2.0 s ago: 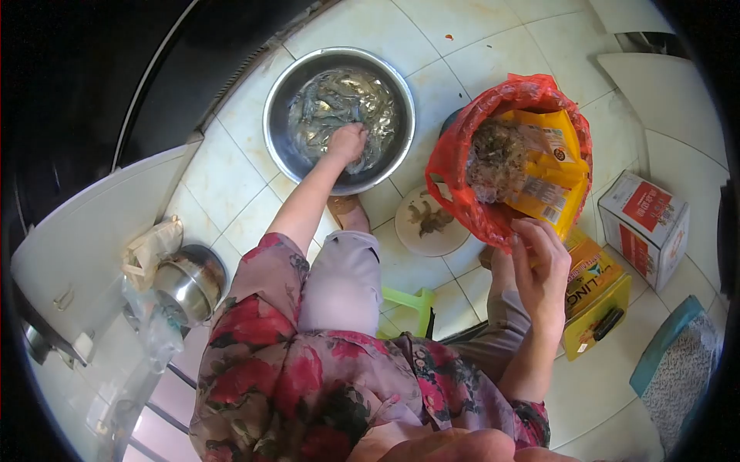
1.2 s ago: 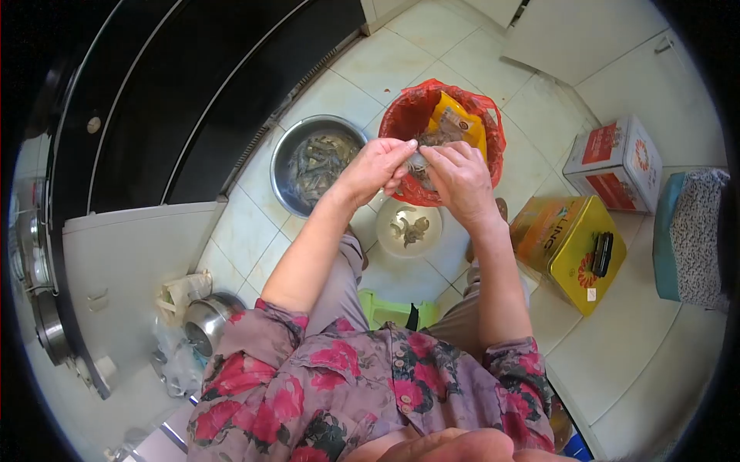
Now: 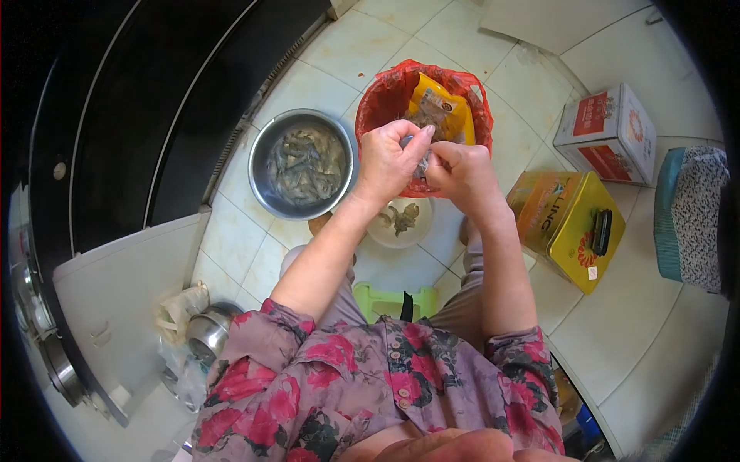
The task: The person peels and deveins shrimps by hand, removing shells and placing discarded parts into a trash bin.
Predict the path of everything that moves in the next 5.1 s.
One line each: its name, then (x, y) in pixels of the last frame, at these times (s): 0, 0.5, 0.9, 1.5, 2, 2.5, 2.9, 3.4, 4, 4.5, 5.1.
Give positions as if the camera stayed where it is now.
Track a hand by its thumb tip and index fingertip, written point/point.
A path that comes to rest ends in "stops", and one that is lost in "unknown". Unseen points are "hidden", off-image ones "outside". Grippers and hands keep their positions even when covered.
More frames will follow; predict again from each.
raw grey shrimp: (419, 152) (416, 143) (424, 151) (416, 145) (408, 147) (418, 149) (404, 141) (388, 120) (411, 129) (410, 117) (410, 116)
left hand: (430, 129)/(423, 143) (427, 147)/(431, 140) (417, 158)/(424, 150) (421, 149)/(421, 137) (417, 149)/(415, 138) (421, 156)/(422, 147) (408, 148)/(408, 134) (387, 119)/(396, 112) (415, 130)/(426, 121) (408, 130)/(414, 121) (410, 128)/(418, 114)
right hand: (432, 157)/(438, 164) (438, 143)/(438, 138) (436, 151)/(435, 146) (442, 141)/(444, 133) (439, 138)/(442, 130) (465, 132)/(465, 135) (472, 133)/(472, 138) (447, 138)/(447, 127) (427, 135)/(421, 129) (445, 122)/(436, 111) (409, 144)/(403, 133)

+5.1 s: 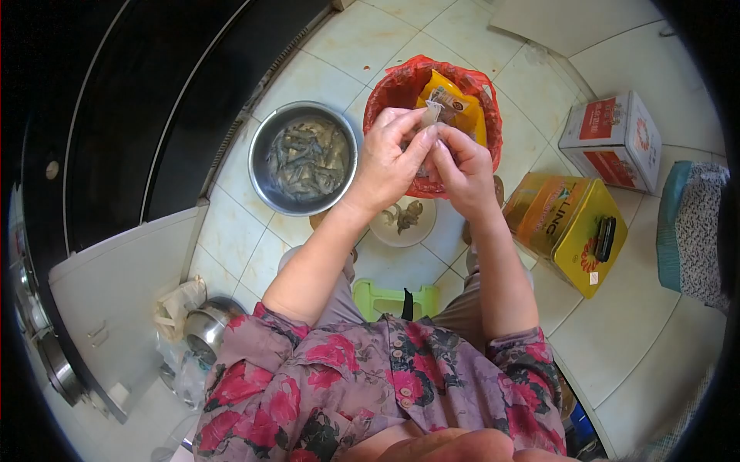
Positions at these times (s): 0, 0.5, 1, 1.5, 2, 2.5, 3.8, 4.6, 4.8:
raw grey shrimp: (428, 118) (413, 127) (423, 125) (416, 123) (428, 127) (424, 133) (429, 132) (433, 128) (437, 128)
left hand: (429, 131)/(437, 116) (411, 134)/(420, 128) (414, 133)/(428, 132) (414, 129)/(424, 138) (417, 126)/(427, 134) (417, 128)/(428, 131) (413, 124)/(420, 124) (426, 136)/(428, 137) (427, 134)/(431, 138)
right hand: (426, 148)/(419, 136) (421, 145)/(424, 127) (429, 145)/(430, 128) (427, 148)/(425, 134) (434, 144)/(433, 131) (436, 146)/(432, 137) (427, 149)/(433, 126) (429, 144)/(441, 109) (440, 142)/(457, 107)

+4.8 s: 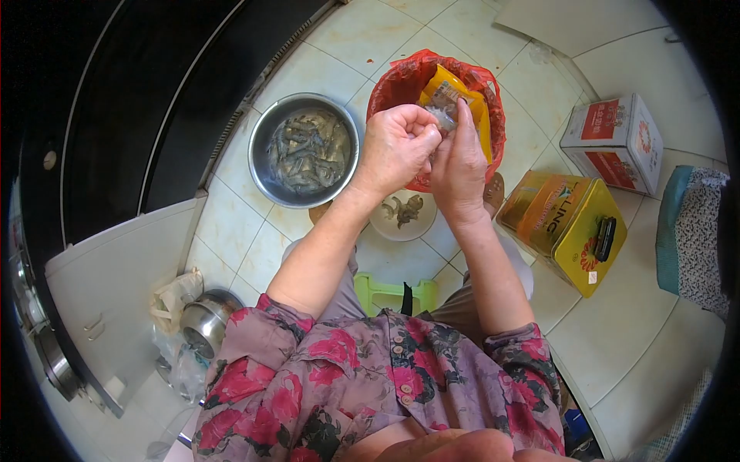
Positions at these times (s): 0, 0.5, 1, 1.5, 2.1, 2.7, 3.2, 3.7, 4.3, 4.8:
raw grey shrimp: (444, 121) (439, 120) (430, 128) (436, 124) (469, 121) (453, 125) (440, 122) (429, 132) (436, 155) (445, 163)
left hand: (434, 127)/(438, 131) (434, 124)/(436, 128) (425, 122)/(429, 124) (432, 127)/(430, 121) (430, 126)/(430, 120) (442, 125)/(446, 118) (447, 131)/(455, 124) (430, 120)/(438, 122) (433, 129)/(440, 135) (439, 136)/(447, 140)
right hand: (447, 135)/(465, 101) (441, 134)/(441, 123) (437, 137)/(435, 125) (438, 135)/(440, 120) (483, 126)/(472, 116) (453, 131)/(448, 122) (461, 125)/(455, 100) (445, 133)/(442, 126) (443, 147)/(442, 144) (445, 148)/(444, 146)

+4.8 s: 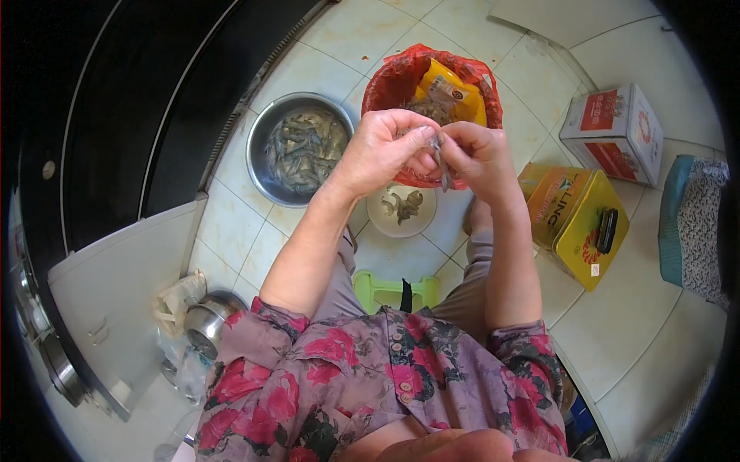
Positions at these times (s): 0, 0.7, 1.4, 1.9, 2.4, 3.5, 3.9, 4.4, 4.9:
raw grey shrimp: (439, 157) (472, 160) hidden hidden (449, 160) (447, 181) (440, 166) (443, 142) (454, 124)
left hand: (432, 130)/(440, 134) (465, 142)/(471, 141) (451, 167)/(451, 157) (443, 163)/(442, 163) (437, 162)/(440, 151) (441, 184)/(446, 170) (433, 174)/(437, 160) (432, 134)/(438, 132) (430, 116)/(439, 113)
right hand: (439, 142)/(438, 140) (473, 142)/(466, 141) (460, 155)/(454, 154) (465, 145)/(455, 144) (454, 153)/(448, 151) (452, 172)/(445, 169) (447, 156)/(440, 157) (454, 142)/(442, 115) (442, 128)/(437, 125)

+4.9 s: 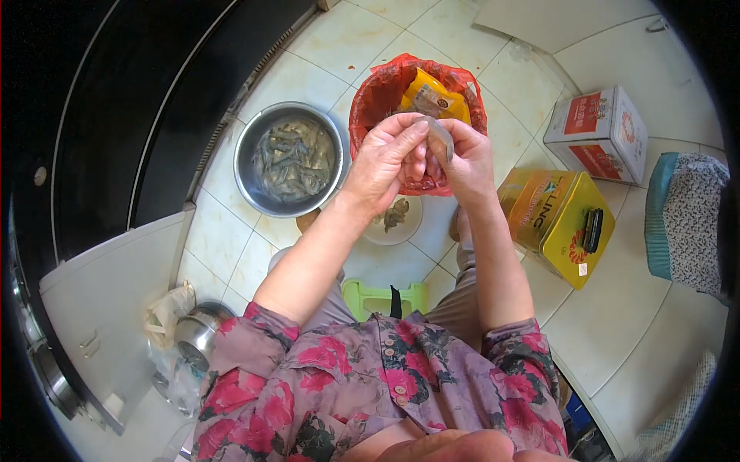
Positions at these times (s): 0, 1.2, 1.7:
raw grey shrimp: (441, 133) (398, 101) (429, 115)
left hand: (418, 125)/(426, 122) (397, 114)/(403, 111) (419, 132)/(418, 121)

